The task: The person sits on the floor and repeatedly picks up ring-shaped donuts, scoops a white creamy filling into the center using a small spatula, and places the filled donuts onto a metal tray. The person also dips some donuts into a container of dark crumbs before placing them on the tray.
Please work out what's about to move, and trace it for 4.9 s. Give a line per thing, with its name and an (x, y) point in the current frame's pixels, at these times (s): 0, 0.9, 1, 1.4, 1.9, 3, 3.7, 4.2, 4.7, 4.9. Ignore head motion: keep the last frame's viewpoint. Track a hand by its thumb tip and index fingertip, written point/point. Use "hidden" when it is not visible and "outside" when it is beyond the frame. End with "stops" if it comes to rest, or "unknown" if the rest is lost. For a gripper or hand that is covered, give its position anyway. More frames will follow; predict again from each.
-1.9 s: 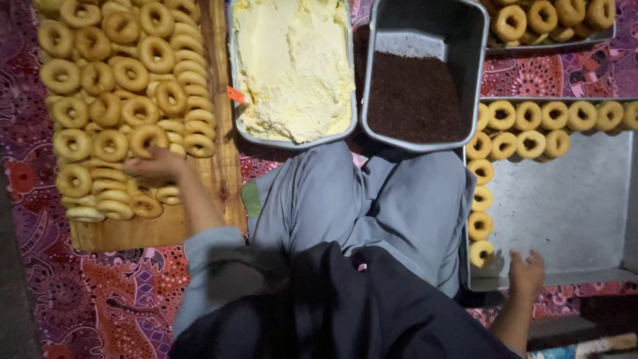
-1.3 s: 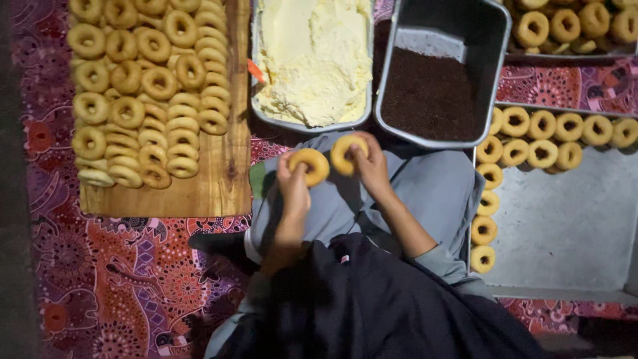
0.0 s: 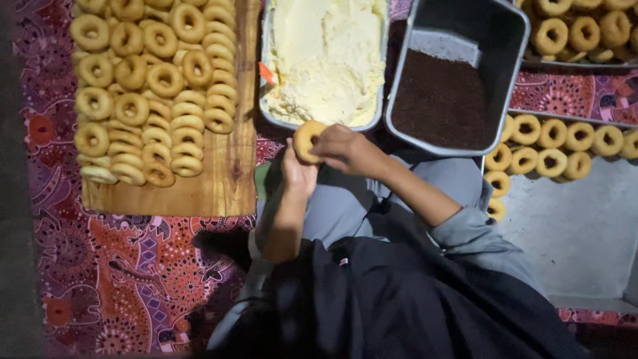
golden ring donut: (305, 156) (421, 105) (424, 116) (483, 148) hidden hidden hidden hidden hidden hidden
golden ring donut: (310, 141) (459, 112) (441, 104) (491, 137) (506, 291) (509, 188) (517, 192) stops
golden ring donut: hidden hidden hidden hidden hidden hidden hidden (297, 181) (295, 154) (298, 148)
golden ring donut: (217, 121) (217, 121) (217, 121) (217, 121) (217, 121) (217, 121) (218, 109) (311, 148) (299, 115) (302, 102)
left hand: (288, 141)/(307, 129) (412, 100)/(417, 104) (407, 103)/(423, 103) (426, 117)/(429, 117) (325, 145)/(328, 140) (226, 192)/(222, 195) (235, 109)/(209, 111) (281, 170)/(283, 170) (271, 147)/(291, 140) (275, 142)/(294, 133)
right hand: (332, 150)/(327, 139) (467, 125)/(468, 115) (454, 122)/(460, 111) (498, 144)/(500, 135) (506, 289)/(506, 277) (512, 188)/(524, 190) (421, 149)/(430, 138) (307, 153)/(314, 140) (311, 130)/(306, 122) (316, 130)/(307, 120)

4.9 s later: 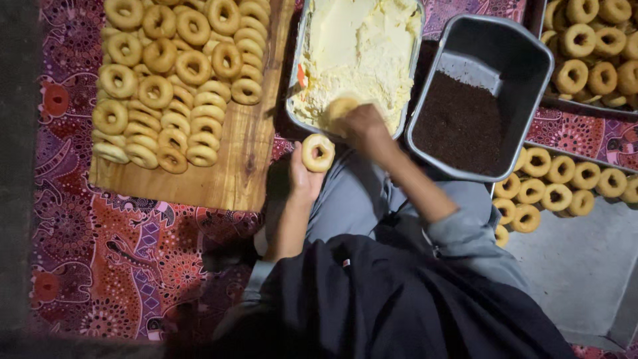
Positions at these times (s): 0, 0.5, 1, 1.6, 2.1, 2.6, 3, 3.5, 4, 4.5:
golden ring donut: (317, 153) (321, 152) (408, 147) (449, 129) (535, 238) hidden hidden hidden hidden hidden
golden ring donut: (342, 112) (344, 111) (459, 132) (462, 124) (544, 231) (514, 252) (513, 244) stops
golden ring donut: hidden hidden hidden hidden hidden hidden (266, 169) (313, 170) (321, 150) (316, 157)
golden ring donut: (202, 156) (202, 156) (202, 156) (202, 156) (202, 156) (200, 155) (273, 164) (330, 152) (356, 97) (329, 134)
left hand: (294, 144)/(315, 137) (301, 145)/(320, 135) (397, 138)/(410, 136) (431, 122)/(444, 120) (401, 164)/(403, 152) (219, 150)/(182, 150) (262, 163)/(263, 156) (298, 158)/(301, 155) (302, 141)/(321, 134) (298, 146)/(316, 136)
right hand: (344, 139)/(338, 128) (344, 135)/(338, 120) (449, 145)/(452, 136) (483, 141)/(494, 129) (539, 231)/(544, 228) (516, 245)/(528, 248) (395, 171)/(400, 156) (334, 162)/(335, 147) (343, 132)/(337, 120) (342, 149)/(334, 133)

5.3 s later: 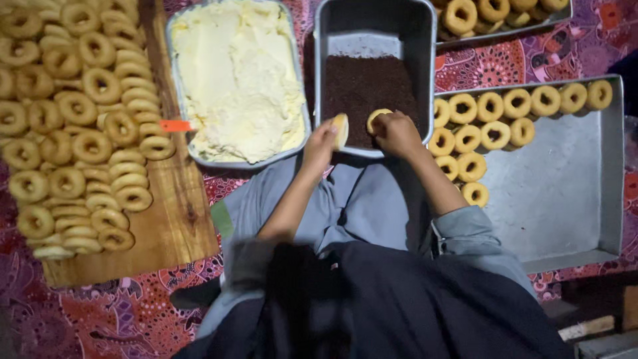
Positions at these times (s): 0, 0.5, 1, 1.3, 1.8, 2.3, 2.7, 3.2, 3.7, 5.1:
golden ring donut: (339, 131) (359, 115) (492, 187) hidden hidden hidden hidden hidden hidden hidden
golden ring donut: (380, 122) (375, 98) (504, 178) (477, 226) (454, 216) stops
golden ring donut: hidden hidden hidden hidden hidden (237, 198) (237, 174) (243, 168) (245, 168) (467, 130)
golden ring donut: (157, 148) (157, 148) (157, 148) (157, 148) (146, 133) (242, 192) (237, 128) (247, 115) (234, 158) (475, 120)
left hand: (334, 130)/(337, 123) (351, 105)/(364, 98) (313, 149)/(311, 136) (191, 205)/(185, 208) (170, 127)/(147, 128) (228, 196)/(228, 177) (215, 177)/(231, 161) (218, 172)/(233, 156) (227, 165)/(243, 147) (350, 112)/(345, 96)
right hand: (376, 127)/(378, 124) (379, 120)/(379, 106) (500, 182)/(499, 176) (482, 218)/(479, 215) (470, 179)/(497, 167) (257, 175)/(252, 158) (251, 143)/(242, 133) (249, 143)/(240, 137) (261, 158)/(252, 149) (470, 131)/(477, 122)

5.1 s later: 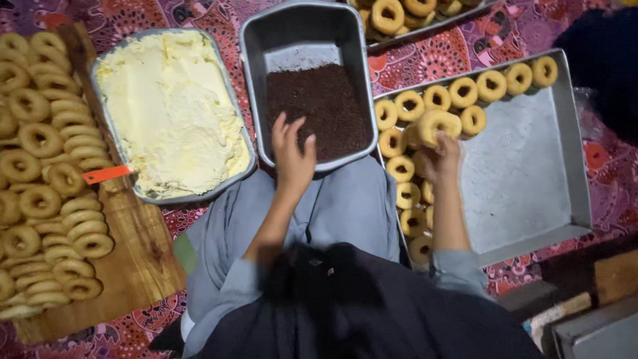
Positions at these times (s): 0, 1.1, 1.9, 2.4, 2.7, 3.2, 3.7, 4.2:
golden ring donut: (439, 127) (463, 157) stops
golden ring donut: hidden hidden (76, 191) (232, 211) (218, 214) (204, 203) stops
golden ring donut: hidden (56, 178) (86, 181) (237, 192) (175, 239) (154, 178) (154, 166) (139, 211)
left hand: (308, 140)/(300, 125) (57, 182)/(40, 201) (102, 181)/(89, 192) (234, 210)/(227, 200) (196, 207)/(216, 191) (186, 215)/(194, 199) (187, 206)/(194, 194) (180, 206)/(195, 185)
right hand: (435, 138)/(441, 129) (466, 149)/(487, 137) (394, 143)/(405, 135) (256, 187)/(252, 168) (224, 238)/(206, 224) (205, 177)/(185, 167) (195, 159)/(189, 146) (194, 195)/(179, 187)

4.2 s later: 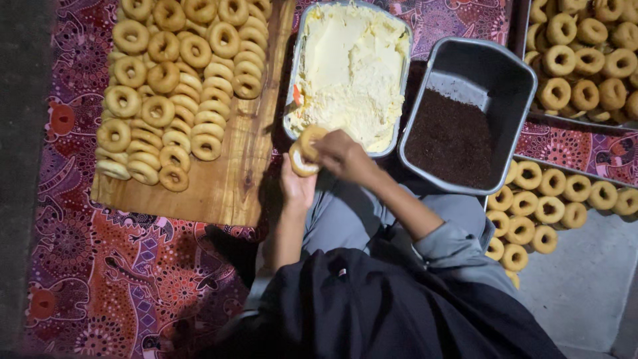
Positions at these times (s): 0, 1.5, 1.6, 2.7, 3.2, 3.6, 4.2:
golden ring donut: (302, 162) (444, 107) (442, 117) hidden hidden hidden hidden
golden ring donut: (312, 141) (504, 142) (518, 134) (599, 223) (583, 211) stops
golden ring donut: (246, 86) (246, 86) (246, 86) (246, 86) (246, 86) (241, 65) (329, 167)
left hand: (284, 156)/(302, 145) (442, 105)/(439, 101) (434, 111)/(441, 111) (359, 178)/(353, 160) (223, 116)/(210, 98) (243, 73)/(222, 80) (299, 167)/(298, 164)
right hand: (324, 152)/(320, 139) (493, 149)/(491, 138) (495, 148)/(498, 134) (596, 218)/(596, 229) (556, 210)/(580, 213) (485, 158)/(499, 152) (332, 175)/(331, 163)

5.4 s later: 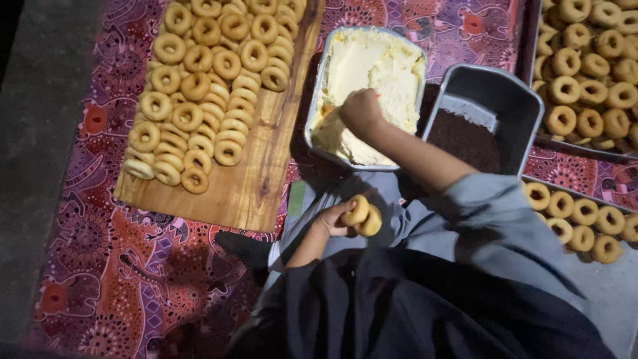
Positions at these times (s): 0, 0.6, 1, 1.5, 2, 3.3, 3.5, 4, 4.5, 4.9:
golden ring donut: (354, 209) (350, 212) (353, 216) (352, 218) stops
golden ring donut: (369, 220) (364, 223) (366, 227) (364, 229) (363, 228) (365, 230) stops
orange-handled spatula: (337, 116) (450, 165) (413, 164) (401, 132) (411, 148) (390, 161) (385, 159) (384, 165) (408, 163) (391, 168)
left hand: (354, 202)/(370, 202) (349, 207)/(371, 188) (351, 212)/(374, 192) (349, 213)/(373, 196) (347, 212)/(373, 194) (350, 214)/(377, 197) (350, 214)/(377, 197) (349, 215)/(376, 198) stops
right hand: (353, 112)/(359, 108) (473, 169)/(471, 167) (426, 164)/(431, 171) (420, 143)/(418, 136) (425, 171)/(421, 153) (394, 182)/(396, 166) (389, 181)/(394, 170) (389, 178)/(393, 173) (398, 175)/(401, 172) (393, 180)/(397, 175)

